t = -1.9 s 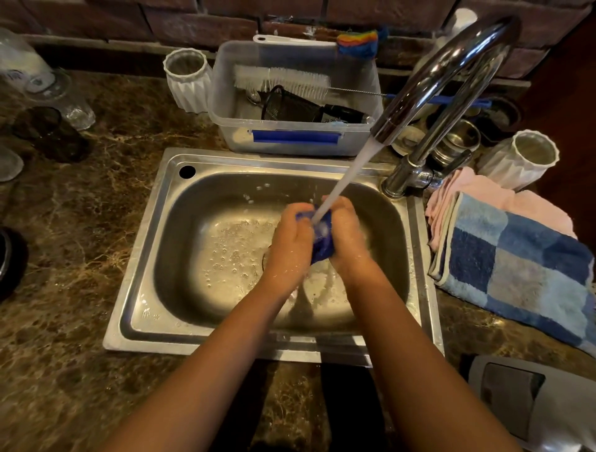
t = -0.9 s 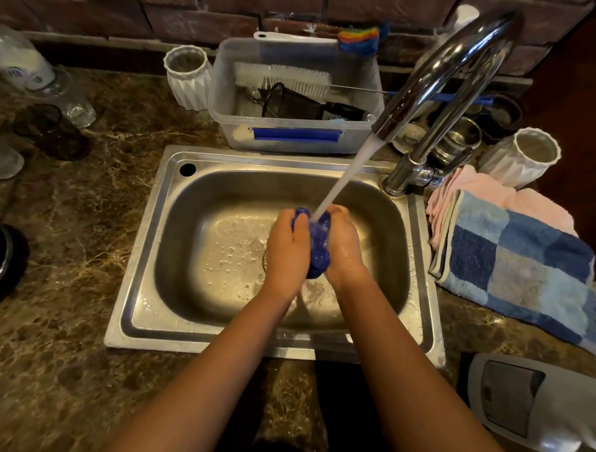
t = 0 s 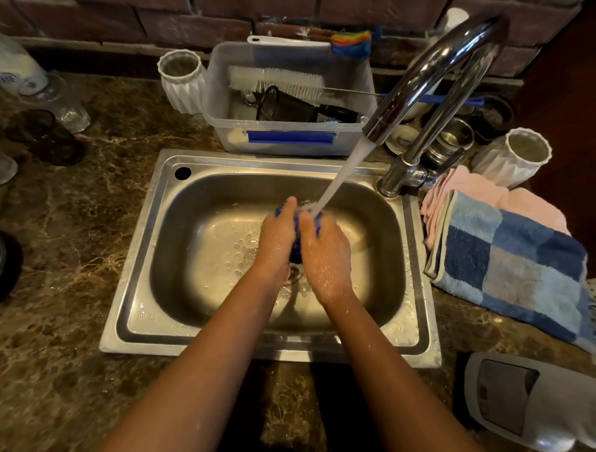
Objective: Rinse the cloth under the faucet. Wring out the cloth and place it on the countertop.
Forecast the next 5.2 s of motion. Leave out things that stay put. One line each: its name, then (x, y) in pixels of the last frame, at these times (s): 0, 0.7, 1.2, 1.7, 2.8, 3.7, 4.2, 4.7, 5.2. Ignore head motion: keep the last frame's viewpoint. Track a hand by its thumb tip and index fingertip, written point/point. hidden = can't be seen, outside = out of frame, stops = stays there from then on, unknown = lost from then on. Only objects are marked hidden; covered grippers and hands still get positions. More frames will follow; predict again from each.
blue cloth: (298, 233) (309, 233) (318, 232) (317, 241) (290, 250) (281, 267) (294, 230) (298, 245) (295, 235)

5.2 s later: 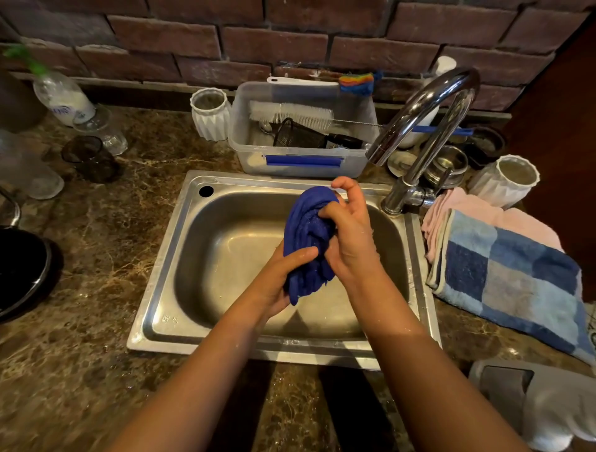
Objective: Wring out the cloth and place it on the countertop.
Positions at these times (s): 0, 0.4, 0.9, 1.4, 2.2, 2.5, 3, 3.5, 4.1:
blue cloth: (309, 240) (290, 249) (303, 261) (307, 252) (288, 255) (303, 261) (315, 239) (309, 241) (306, 243)
left hand: (318, 251)/(321, 227) (307, 273)/(308, 266) (305, 286)/(298, 279) (311, 260)/(304, 246) (311, 254)/(310, 268) (314, 287)/(305, 281) (321, 253)/(321, 225) (304, 248)/(307, 225) (300, 246)/(302, 227)
right hand: (315, 212)/(325, 186) (324, 256)/(311, 204) (311, 263)/(298, 235) (304, 273)/(307, 267) (300, 260)/(289, 218) (307, 239)/(304, 226) (309, 247)/(310, 224) (301, 256)/(307, 245) (295, 273)/(300, 260)

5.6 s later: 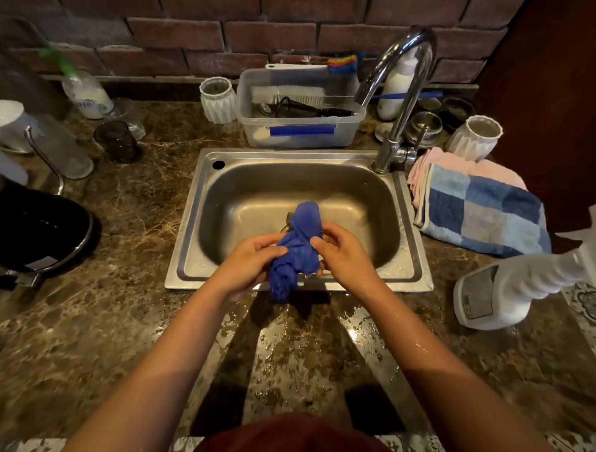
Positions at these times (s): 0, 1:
blue cloth: (296, 250) (307, 325)
left hand: (285, 251)/(296, 237) (303, 338)/(307, 294)
right hand: (312, 238)/(306, 226) (307, 324)/(315, 281)

